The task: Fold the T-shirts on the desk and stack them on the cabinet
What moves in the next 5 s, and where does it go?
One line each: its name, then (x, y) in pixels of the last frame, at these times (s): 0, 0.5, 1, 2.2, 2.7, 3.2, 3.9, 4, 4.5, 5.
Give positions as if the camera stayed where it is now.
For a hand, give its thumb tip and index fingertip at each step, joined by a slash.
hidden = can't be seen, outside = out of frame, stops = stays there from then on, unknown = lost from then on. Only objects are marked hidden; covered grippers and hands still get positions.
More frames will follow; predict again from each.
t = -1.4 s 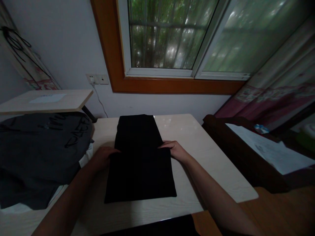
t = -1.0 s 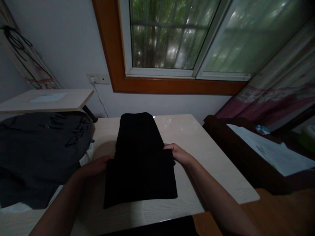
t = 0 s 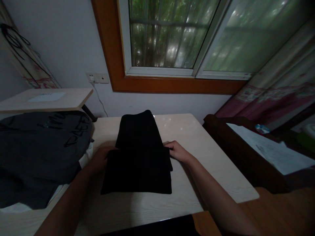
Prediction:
black T-shirt: (138, 154) (138, 157) (138, 155) (140, 151) (139, 150) (139, 150) (139, 161) stops
left hand: (115, 156)/(120, 154) (116, 157)/(121, 153) (113, 152)/(121, 150) (111, 159)/(126, 155) (116, 146)/(117, 139) (116, 149)/(118, 138) (115, 154)/(120, 148) (114, 156)/(120, 149) (112, 157)/(125, 150) (116, 144)/(114, 136)
right hand: (162, 151)/(170, 156) (161, 154)/(163, 157) (164, 155)/(158, 146) (162, 149)/(159, 148) (164, 138)/(163, 138) (161, 144)/(160, 136) (162, 147)/(167, 150) stops

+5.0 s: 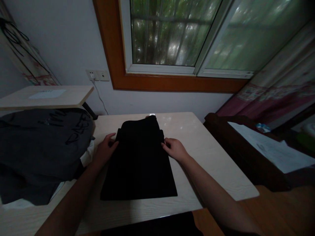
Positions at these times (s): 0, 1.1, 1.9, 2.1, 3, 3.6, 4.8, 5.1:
black T-shirt: (140, 160) (140, 163) (140, 170) (140, 170) (141, 167) (139, 158) (138, 150) (137, 137)
left hand: (117, 141)/(115, 134) (119, 147)/(118, 136) (120, 149)/(122, 146) (120, 145)/(120, 143) (113, 134)/(109, 123) (124, 127)/(120, 120) (121, 139)/(116, 127) (121, 131)/(115, 123)
right hand: (163, 144)/(167, 148) (163, 145)/(164, 138) (164, 145)/(161, 139) (164, 144)/(161, 140) (168, 131)/(166, 132) (157, 128)/(157, 125) (158, 134)/(159, 126) (157, 126)/(158, 121)

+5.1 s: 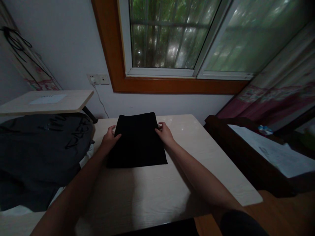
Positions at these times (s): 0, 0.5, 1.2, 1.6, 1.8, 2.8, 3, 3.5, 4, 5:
black T-shirt: (137, 141) (139, 142) (140, 145) (139, 145) (139, 145) (140, 146) (139, 146) (139, 146) (139, 150) (138, 153)
left hand: (121, 134)/(115, 126) (115, 159)/(110, 145) (131, 148)/(135, 139) (131, 142)/(130, 134) (126, 141)/(126, 134) (114, 142)/(113, 134) (118, 145)/(114, 133) (118, 148)/(115, 135) (117, 151)/(117, 140) (117, 155)/(118, 150)
right hand: (156, 129)/(158, 124) (162, 154)/(161, 144) (150, 143)/(146, 136) (143, 143)/(145, 134) (153, 143)/(154, 135) (164, 143)/(161, 136) (163, 144)/(161, 136) (164, 145)/(162, 137) (164, 148)/(161, 141) (163, 146)/(161, 144)

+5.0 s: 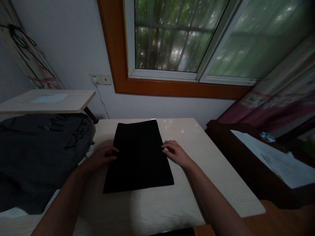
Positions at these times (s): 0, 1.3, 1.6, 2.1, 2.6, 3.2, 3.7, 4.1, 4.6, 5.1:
black T-shirt: (138, 157) (138, 157) (138, 157) (140, 161) (140, 167) (140, 167) (140, 167) (140, 153) (139, 133) (140, 157)
left hand: (116, 158)/(118, 153) (118, 148)/(118, 139) (118, 147)/(116, 137) (118, 152)/(116, 139) (118, 153)/(115, 138) (121, 157)/(119, 139) (121, 155)/(119, 137) (121, 140)/(118, 124) (119, 147)/(115, 130) (115, 161)/(108, 143)
right hand: (164, 151)/(162, 148) (164, 147)/(162, 148) (164, 147)/(161, 146) (162, 151)/(162, 140) (163, 151)/(162, 139) (160, 153)/(159, 140) (162, 151)/(160, 145) (164, 137)/(163, 132) (167, 148)/(165, 147) (166, 158)/(165, 146)

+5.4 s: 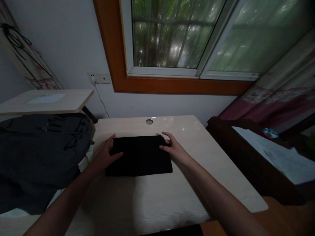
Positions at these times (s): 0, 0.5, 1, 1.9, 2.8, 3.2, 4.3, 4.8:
left hand: (122, 151)/(113, 135) (120, 152)/(115, 138) (119, 146)/(116, 132) (118, 152)/(119, 140) (120, 147)/(118, 137) (119, 145)/(118, 137) (116, 142)/(115, 137) (114, 141)/(115, 135)
right hand: (160, 146)/(162, 133) (160, 145)/(160, 135) (159, 143)/(158, 134) (161, 149)/(158, 140) (160, 146)/(158, 140) (158, 141)/(157, 138) (159, 137)/(159, 132) (162, 134)/(160, 130)

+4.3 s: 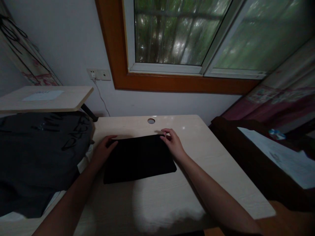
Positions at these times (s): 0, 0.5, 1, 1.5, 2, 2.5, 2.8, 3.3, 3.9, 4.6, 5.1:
left hand: (117, 142)/(116, 136) (115, 141)/(115, 135) (135, 155)/(137, 144) (128, 148)/(131, 140) (117, 142)/(119, 136) (116, 142)/(119, 140) (117, 142)/(118, 142) (114, 141)/(116, 141) (111, 146)/(119, 143) stops
right hand: (162, 137)/(161, 132) (165, 135)/(163, 130) (141, 156)/(141, 143) (151, 157)/(155, 143) (166, 161)/(164, 148) (160, 139)/(157, 137) (161, 139)/(160, 139) (167, 138)/(164, 138) (165, 145)/(157, 142) (169, 144)/(159, 140) (168, 147)/(160, 140)

